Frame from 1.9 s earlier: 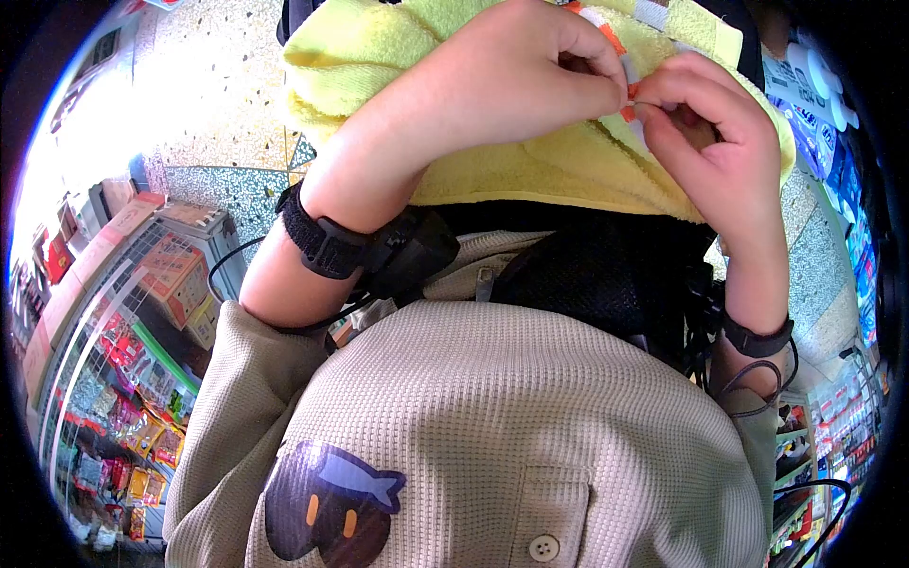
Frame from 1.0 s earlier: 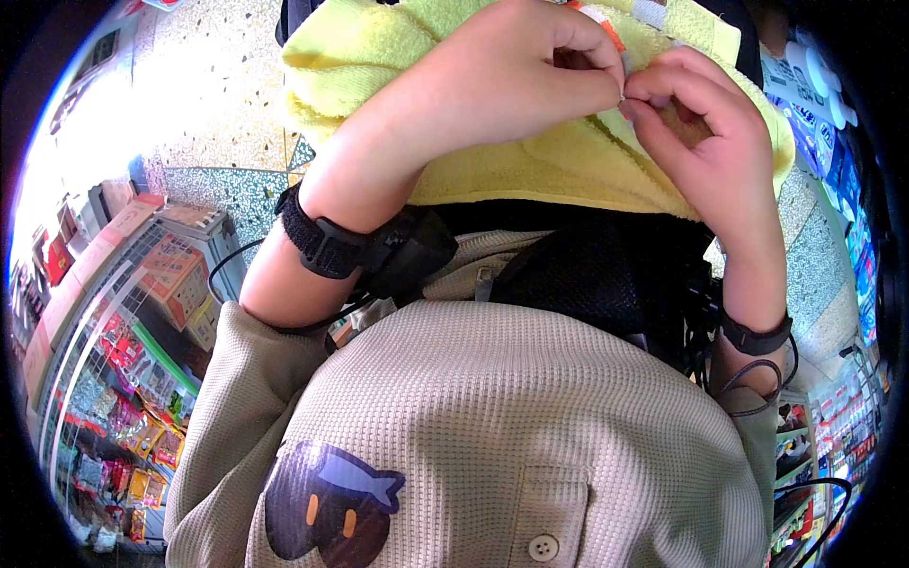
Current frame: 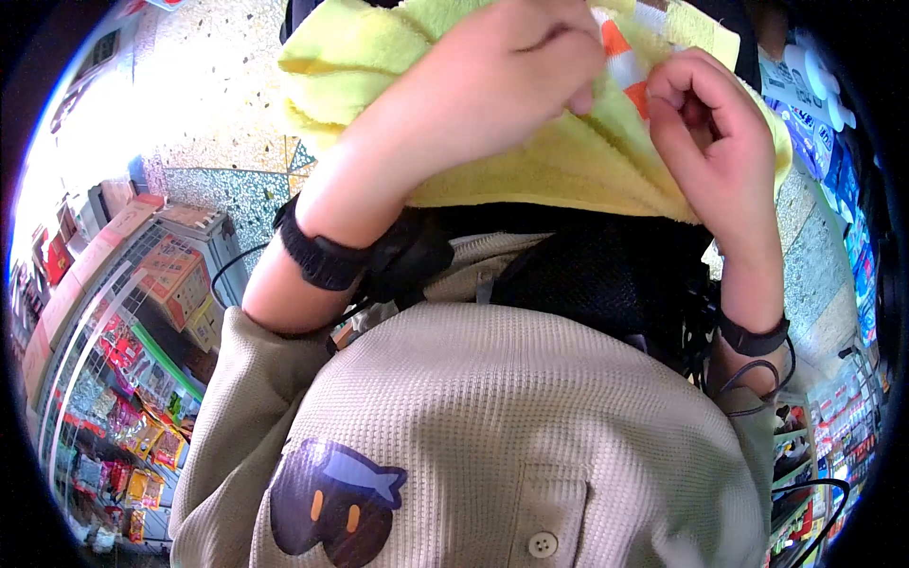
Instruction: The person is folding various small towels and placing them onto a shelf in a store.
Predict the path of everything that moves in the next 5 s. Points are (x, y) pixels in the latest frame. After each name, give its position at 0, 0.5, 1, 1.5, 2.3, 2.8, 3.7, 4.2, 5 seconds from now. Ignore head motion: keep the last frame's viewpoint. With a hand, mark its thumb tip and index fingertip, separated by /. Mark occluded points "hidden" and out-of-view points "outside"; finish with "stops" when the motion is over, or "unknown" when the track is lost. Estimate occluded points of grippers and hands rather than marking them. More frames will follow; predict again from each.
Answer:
yellow towel with orange and brown checks: (554, 145) (503, 90) (377, 49) (485, 49) (515, 34) (518, 35) (477, 38) (413, 32) (139, 375)
left hand: (603, 59)/(604, 67) (333, 60)/(289, 57) (116, 140)/(121, 126) (241, 137)/(242, 121) outside (232, 13)/(263, 6) (176, 20)/(199, 8) unknown
right hand: (658, 111)/(656, 95) (744, 90)/(763, 86) unknown

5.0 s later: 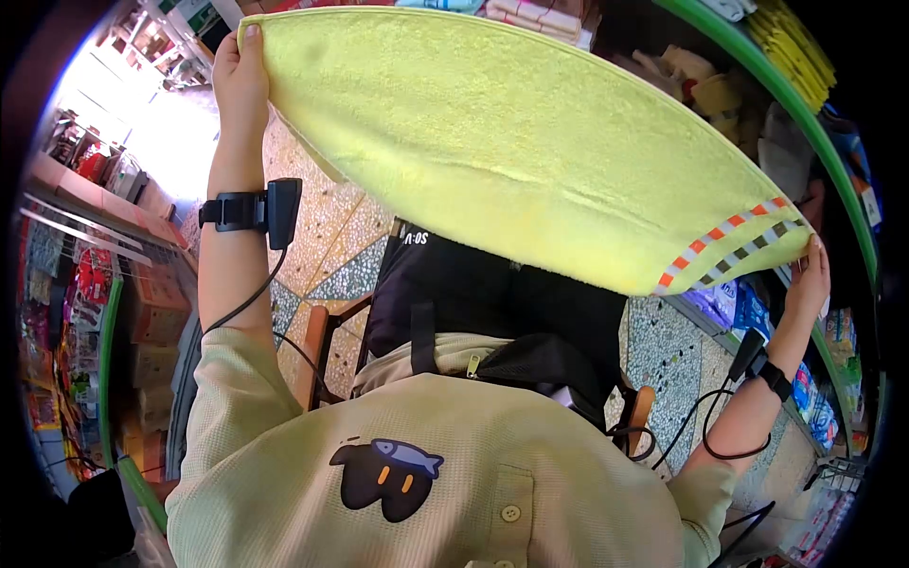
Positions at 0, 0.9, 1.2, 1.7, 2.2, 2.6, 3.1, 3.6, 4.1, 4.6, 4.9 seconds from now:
yellow towel with orange and brown checks: (504, 149) (534, 220) (523, 246) (517, 256) (518, 257) (523, 255) (515, 219) (444, 129) (440, 149) (416, 169) (443, 150)
left hand: (250, 31)/(264, 29) (341, 30)/(357, 36) (560, 74)/(553, 88) (560, 106)/(542, 120) (567, 106)/(561, 115) (566, 114)/(562, 118) (510, 40)/(520, 31) unknown
right hand: (816, 242)/(811, 234) (769, 155)/(758, 160) (629, 93)/(619, 110) (586, 112)/(563, 114) (580, 123)/(576, 123) (576, 126)/(570, 124) (617, 143)/(602, 115) (544, 208)/(517, 149) (518, 174)/(481, 150) (558, 227)/(551, 205) (613, 195)/(615, 195)

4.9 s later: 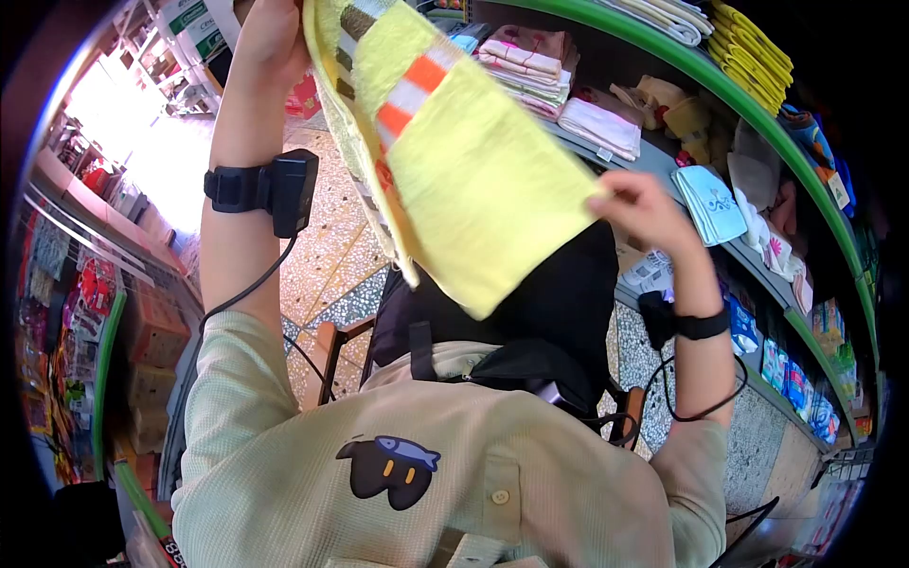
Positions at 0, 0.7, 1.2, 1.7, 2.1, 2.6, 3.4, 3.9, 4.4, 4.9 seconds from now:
yellow towel with orange and brown checks: (454, 170) (526, 116) (488, 195) (496, 216) (562, 205) (610, 215) (634, 296) (653, 306) (633, 270) (582, 195)
left hand: outside (345, 12)/(354, 5) (514, 89)/(513, 79) (554, 151)/(546, 136) (493, 247)/(480, 217) (527, 326)/(560, 296) (567, 283)/(582, 286) (597, 292)/(600, 289) (515, 242)/(515, 226) (424, 114)/(421, 94)
right hand: (590, 206)/(593, 207) (729, 99)/(726, 90) (612, 120)/(606, 76) (579, 121)/(576, 114) (701, 75)/(691, 62) (723, 88)/(720, 67) (809, 201)/(791, 193) (854, 264)/(820, 230) (838, 241)/(818, 209) (810, 184)/(799, 165)

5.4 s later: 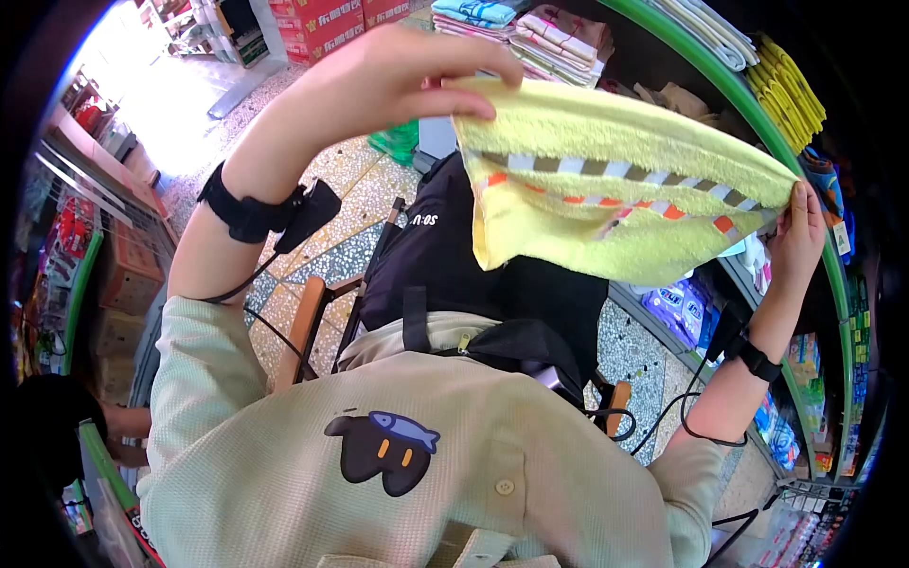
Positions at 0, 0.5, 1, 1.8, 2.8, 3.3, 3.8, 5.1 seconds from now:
yellow towel with orange and brown checks: (618, 185) (617, 168) (608, 108) (523, 242) (515, 240) (532, 213) (554, 221) (510, 192)
left hand: (485, 115)/(507, 78) (479, 62)/(478, 53) outside (435, 163)/(438, 152) (451, 173)/(447, 182) (452, 139)/(454, 132) (461, 132)/(464, 124) (478, 99)/(480, 109)
right hand: (799, 186)/(789, 173) (799, 188)/(788, 176) (797, 186)/(791, 172) (648, 264)/(642, 261) (611, 234)/(605, 236) (651, 225)/(648, 222) (687, 241)/(685, 242) (623, 228)/(628, 218)

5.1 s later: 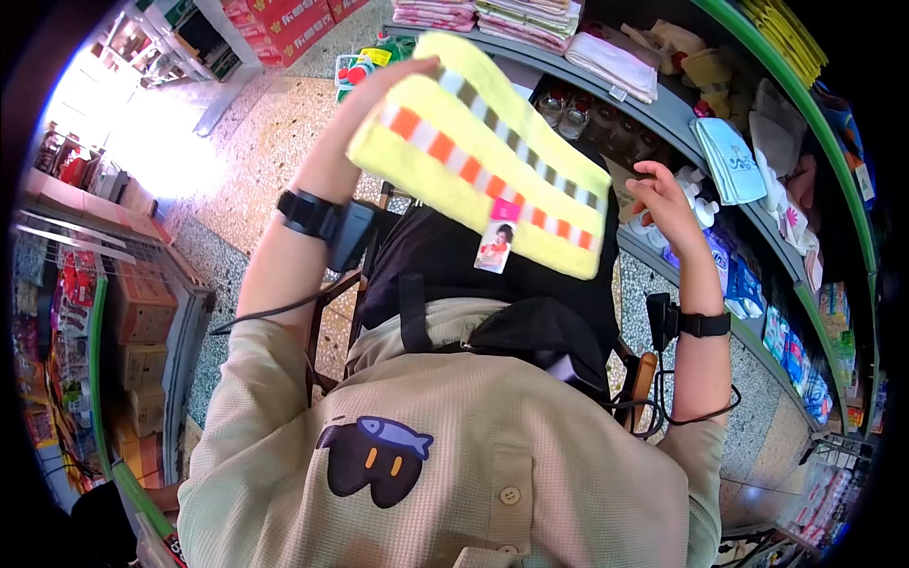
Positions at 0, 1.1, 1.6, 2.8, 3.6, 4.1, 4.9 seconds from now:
yellow towel with orange and brown checks: (486, 159) (491, 184) (487, 186) (650, 44) (620, 49) stops
left hand: (431, 63)/(440, 73) (494, 123)/(494, 130) (459, 155)/(445, 168) outside (595, 95)/(597, 94) (569, 139)/(566, 140) (569, 140)/(567, 139)
right hand: (629, 182)/(635, 169) (652, 172)/(636, 173) (641, 153)/(629, 155) (685, 41)/(674, 41) (652, 34)/(646, 32) (643, 17)/(628, 3) outside

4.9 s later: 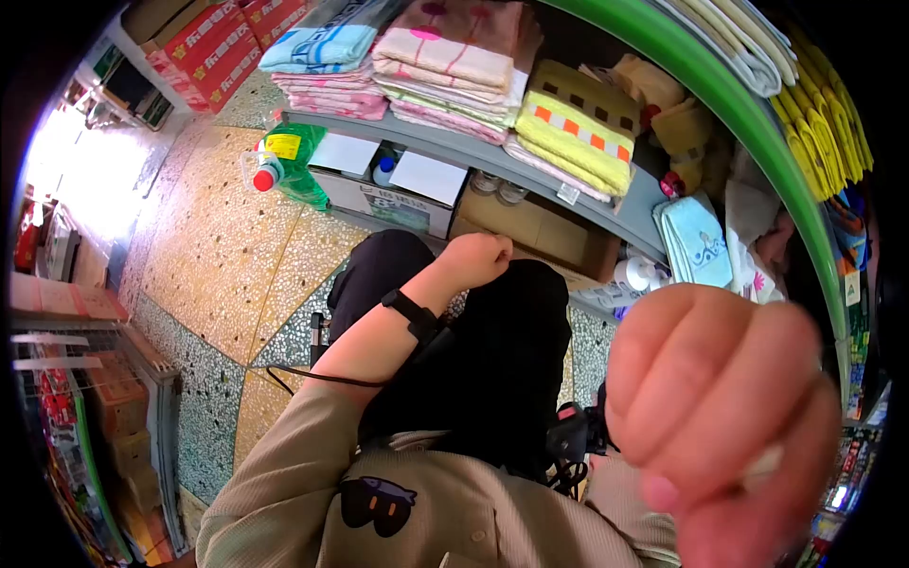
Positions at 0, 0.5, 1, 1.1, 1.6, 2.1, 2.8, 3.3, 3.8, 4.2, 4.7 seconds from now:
yellow towel with grey and white checks: (685, 133) (685, 133) (685, 133) (685, 133) (685, 133) (687, 127) (666, 235) (473, 377) (442, 464) (463, 456) (522, 417)
left hand: (505, 262)/(503, 258) (505, 263)/(504, 259) (502, 264)/(502, 258) (502, 264)/(501, 259) (500, 269)/(501, 264) (503, 262)/(500, 260) (516, 219)/(524, 230) (471, 373)/(474, 328) (463, 459)/(451, 408) (448, 427)/(423, 398) (402, 389)/(386, 365)
right hand: (652, 540)/(666, 547) (677, 545)/(683, 548) (645, 541)/(642, 541) (623, 490)/(623, 490) (681, 148)/(680, 155) (682, 138)/(698, 124) (717, 262)/(699, 228) (581, 383)/(604, 327) (469, 471)/(491, 457) (539, 444)/(534, 430) (677, 428)/(677, 402)

